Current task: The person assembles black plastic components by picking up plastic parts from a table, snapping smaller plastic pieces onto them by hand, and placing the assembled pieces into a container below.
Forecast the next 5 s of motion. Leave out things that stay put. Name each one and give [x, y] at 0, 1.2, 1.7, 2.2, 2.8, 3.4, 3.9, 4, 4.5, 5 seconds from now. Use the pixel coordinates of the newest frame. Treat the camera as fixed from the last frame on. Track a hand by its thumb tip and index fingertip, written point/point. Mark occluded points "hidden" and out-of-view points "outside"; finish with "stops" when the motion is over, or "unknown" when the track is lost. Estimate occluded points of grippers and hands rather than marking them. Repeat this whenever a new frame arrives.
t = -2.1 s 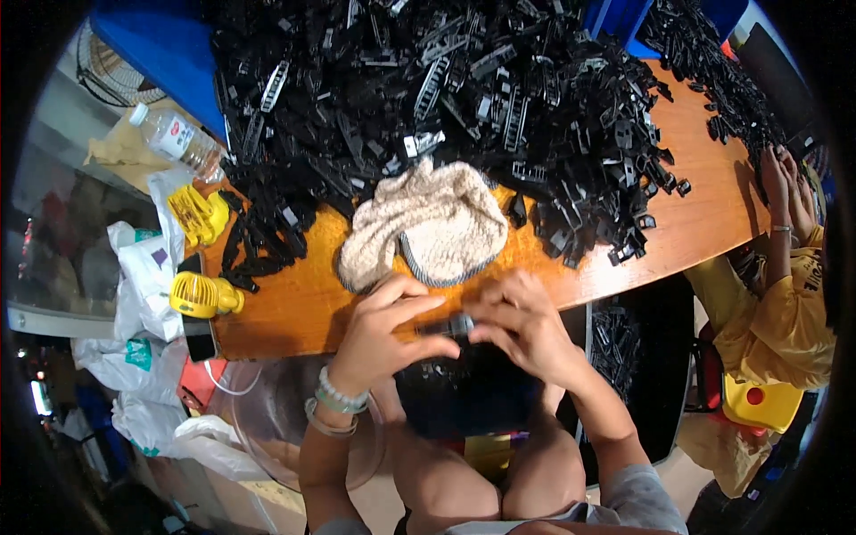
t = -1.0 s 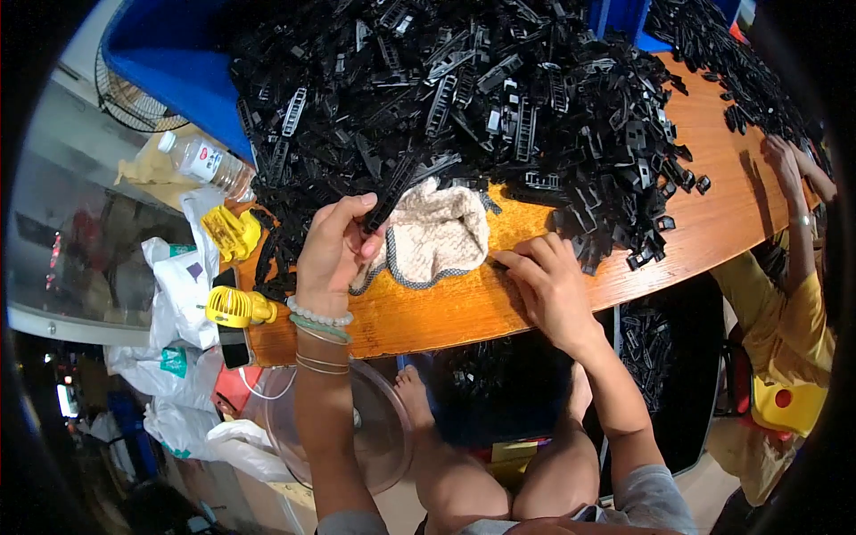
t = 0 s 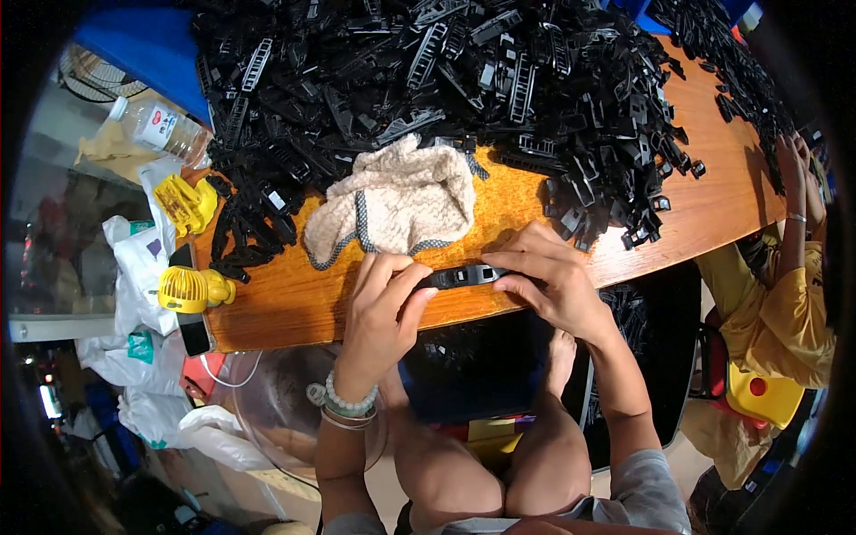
long black plastic part: hidden [433, 140] [439, 281] [452, 286] hidden hidden hidden hidden hidden hidden
small black plastic cap: hidden hidden [498, 214] [489, 282] hidden hidden hidden hidden hidden hidden
long black plastic part: hidden hidden [534, 171] [534, 171] [534, 171] [503, 192] [435, 262] [416, 261] [466, 281] [477, 277]
small black plastic cap: hidden hidden hidden hidden hidden hidden hidden hidden [557, 237] [513, 278]
left hand: [429, 290]/[424, 270] [405, 140]/[403, 127] [443, 299]/[426, 274] [430, 299]/[423, 281] [455, 310]/[441, 271] [474, 209]/[460, 197] [407, 278]/[409, 249] [381, 288]/[385, 259] [444, 293]/[452, 260] [457, 290]/[452, 267]
right hand: [493, 285]/[487, 256] [487, 174]/[484, 154] [500, 229]/[496, 187] [501, 293]/[494, 268] [510, 316]/[508, 278] [567, 217]/[557, 187] [551, 201]/[555, 192] [554, 205]/[555, 198] [551, 256]/[553, 236] [512, 292]/[504, 253]

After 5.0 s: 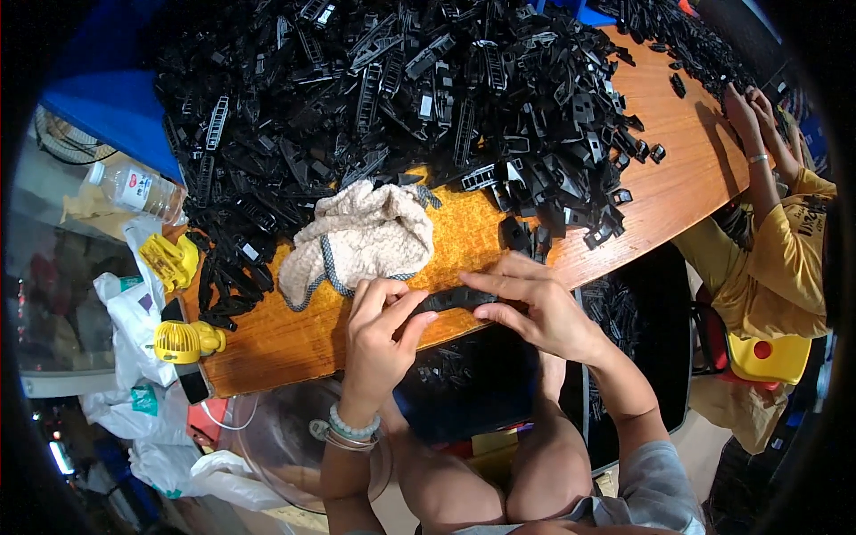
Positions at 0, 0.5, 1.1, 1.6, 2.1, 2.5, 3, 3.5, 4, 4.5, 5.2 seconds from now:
small black plastic cap: [479, 296] [453, 295] hidden hidden hidden hidden hidden hidden hidden hidden hidden
long black plastic part: [481, 177] [481, 177] [481, 177] [483, 189] [484, 201] [461, 240] [318, 418] [330, 422] [411, 297] [439, 302] hidden
small black plastic cap: hidden hidden [493, 225] [490, 231] [492, 232] [507, 249] [534, 245] [538, 238] [530, 240] [477, 300] hidden
long black plastic part: hidden hidden hidden hidden hidden hidden [471, 202] [471, 202] [471, 202] [471, 202] [491, 205]
small black plastic cap: hidden hidden hidden hidden hidden hidden hidden hidden hidden [522, 247] [513, 229]
left hand: [429, 314]/[420, 293] [436, 310]/[429, 294] [395, 264]/[382, 233] [484, 194]/[480, 174] [470, 199]/[459, 189] [454, 241]/[441, 236] [332, 426]/[305, 419] [347, 429]/[318, 411] [410, 325]/[392, 294] [422, 314]/[412, 296] [477, 229]/[472, 207]
right hand: [479, 309]/[467, 273] [465, 307]/[455, 280] [496, 236]/[492, 208] [495, 249]/[503, 220] [487, 259]/[490, 240] [494, 259]/[506, 226] [505, 233]/[513, 219] [534, 237]/[530, 229] [510, 231]/[523, 216] [474, 309]/[463, 280] [521, 243]/[524, 212]

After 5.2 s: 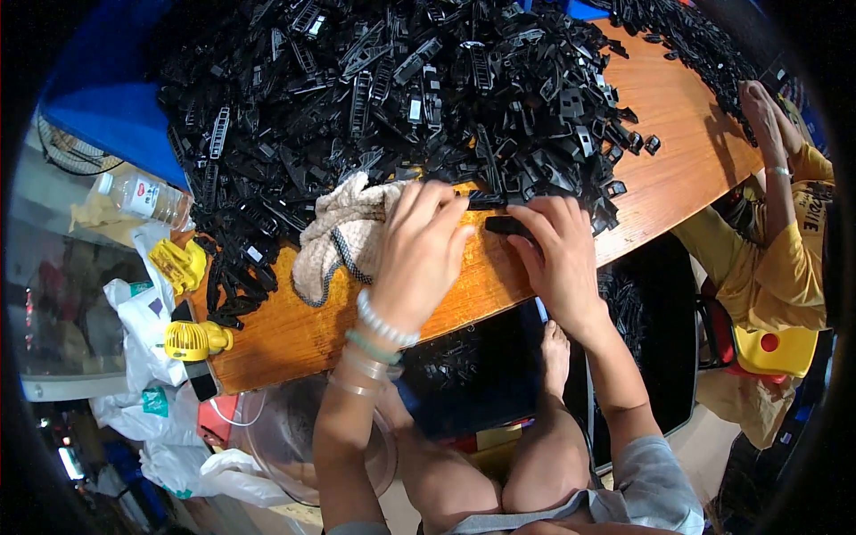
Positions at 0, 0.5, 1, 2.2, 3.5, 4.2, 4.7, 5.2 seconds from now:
long black plastic part: [481, 202] [454, 255] [427, 306] [441, 297] hidden hidden hidden hidden
small black plastic cap: [503, 225] [526, 240] [494, 255] [479, 280] hidden hidden hidden hidden
long black plastic part: hidden hidden [487, 157] [487, 157] [486, 148] [406, 305] [411, 306] hidden
small black plastic cap: hidden hidden hidden [468, 232] [466, 253] [474, 265] [435, 300] hidden
left hand: [468, 226]/[463, 205] [457, 250]/[455, 240] [424, 323]/[413, 298] [415, 311]/[413, 293] [471, 172]/[490, 152] [399, 322]/[391, 288] [398, 318]/[390, 300] [414, 287]/[402, 265]
right hand: [514, 238]/[515, 207] [542, 238]/[532, 209] [515, 254]/[486, 241] [488, 290]/[486, 268] [473, 264]/[465, 236] [476, 289]/[481, 259] [445, 315]/[441, 288] [466, 278]/[473, 263]

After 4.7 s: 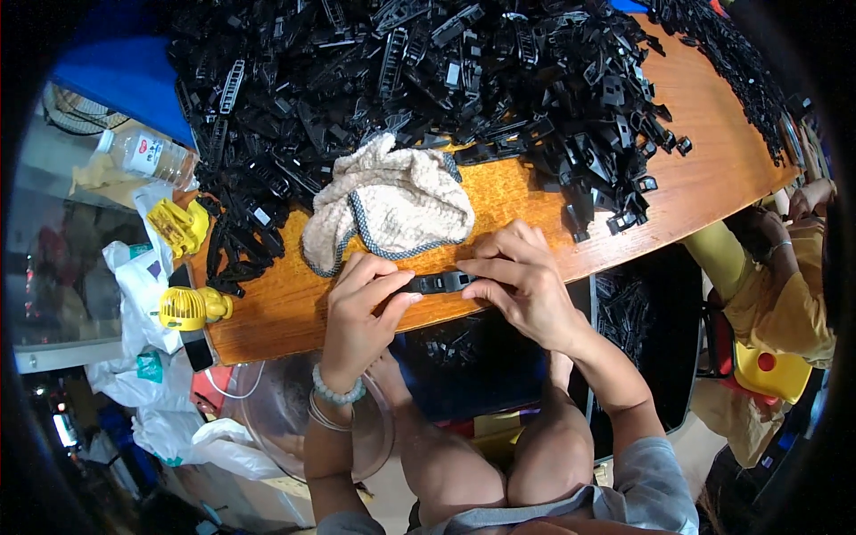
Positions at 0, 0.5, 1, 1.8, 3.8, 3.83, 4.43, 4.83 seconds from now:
long black plastic part: [484, 152] [484, 152] [484, 175] hidden hidden hidden hidden hidden
long black plastic part: hidden hidden hidden hidden [518, 134] [515, 135] [513, 172] [324, 359]
left hand: [413, 294]/[407, 275] [435, 263]/[424, 238] [465, 202]/[450, 184] [313, 425]/[310, 427] [492, 140]/[488, 122] [493, 142]/[488, 125] [488, 191]/[476, 186] [314, 388]/[305, 376]
right hand: [466, 296]/[464, 267] [491, 259]/[500, 243] [554, 185]/[550, 159] [573, 182]/[560, 158] [543, 176]/[552, 156] [546, 179]/[554, 157] [518, 234]/[522, 209] [534, 227]/[537, 208]

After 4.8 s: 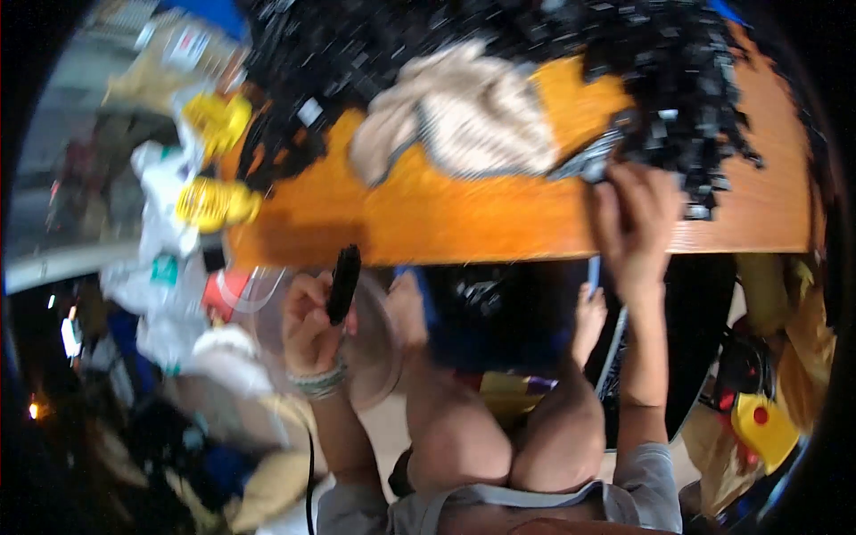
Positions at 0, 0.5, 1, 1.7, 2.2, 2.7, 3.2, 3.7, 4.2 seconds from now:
long black plastic part: [344, 284] [331, 317] [464, 236] [529, 217] [539, 269] [539, 269] hidden hidden hidden
small black plastic cap: [597, 171] [596, 169] [603, 182] [547, 223] [544, 285] [544, 285] hidden hidden hidden
long black plastic part: [583, 158] [583, 158] [583, 158] [583, 158] [587, 146] [460, 231] [312, 339] [401, 303] [516, 223]
small black plastic cap: hidden hidden hidden hidden hidden [601, 152] [579, 248] [625, 211] [535, 226]
left hand: [327, 314]/[319, 299] [324, 332]/[319, 330] [442, 225]/[453, 189] [509, 231]/[516, 200] [562, 182]/[566, 157] [416, 250]/[425, 231] [312, 351]/[313, 337] [372, 313]/[368, 291] [493, 228]/[502, 208]
right hand: [602, 187]/[611, 167] [607, 185]/[611, 161] [596, 199]/[610, 169] [545, 243]/[549, 216] [636, 173]/[631, 142] [618, 165]/[614, 140] [567, 273]/[571, 231] [614, 227]/[627, 200] [546, 239]/[549, 210]

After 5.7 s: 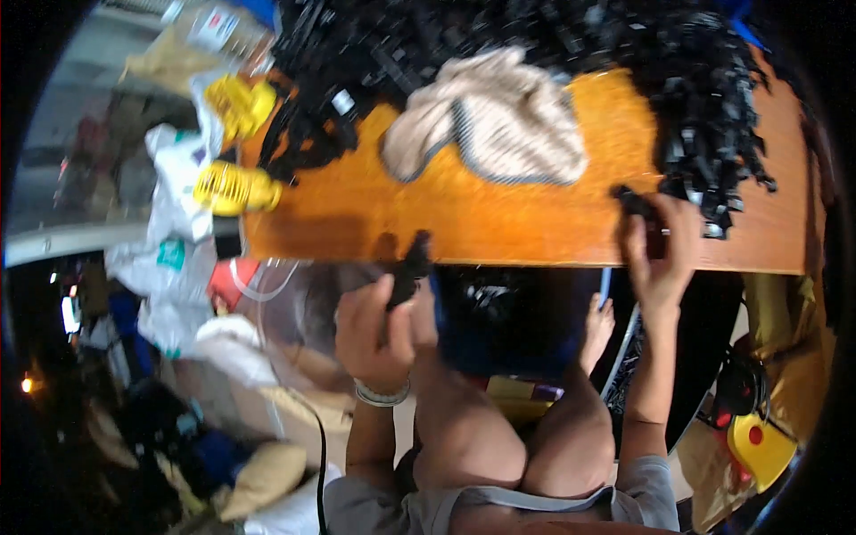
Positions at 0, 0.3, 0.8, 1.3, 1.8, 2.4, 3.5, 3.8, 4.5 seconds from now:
long black plastic part: [409, 270] [350, 325] [362, 323] [544, 229] [540, 274] hidden hidden hidden hidden
small black plastic cap: [631, 201] [634, 195] [634, 199] [581, 235] [560, 274] hidden hidden hidden hidden
long black plastic part: hidden hidden hidden hidden hidden [656, 20] [576, 205] [576, 221] hidden
left hand: [400, 294]/[383, 274] [343, 338]/[339, 329] [342, 336]/[345, 324] [512, 233]/[523, 213] [524, 259]/[529, 221] [660, 78]/[657, 48] [550, 251]/[569, 234] [547, 235]/[560, 206] [601, 170]/[599, 147]
right hand: [636, 217]/[652, 196] [640, 209]/[651, 187] [636, 215]/[650, 192] [594, 251]/[596, 223] [565, 297]/[566, 259] [659, 213]/[666, 205] [636, 232]/[648, 211] [627, 240]/[635, 216] [640, 200]/[654, 185]

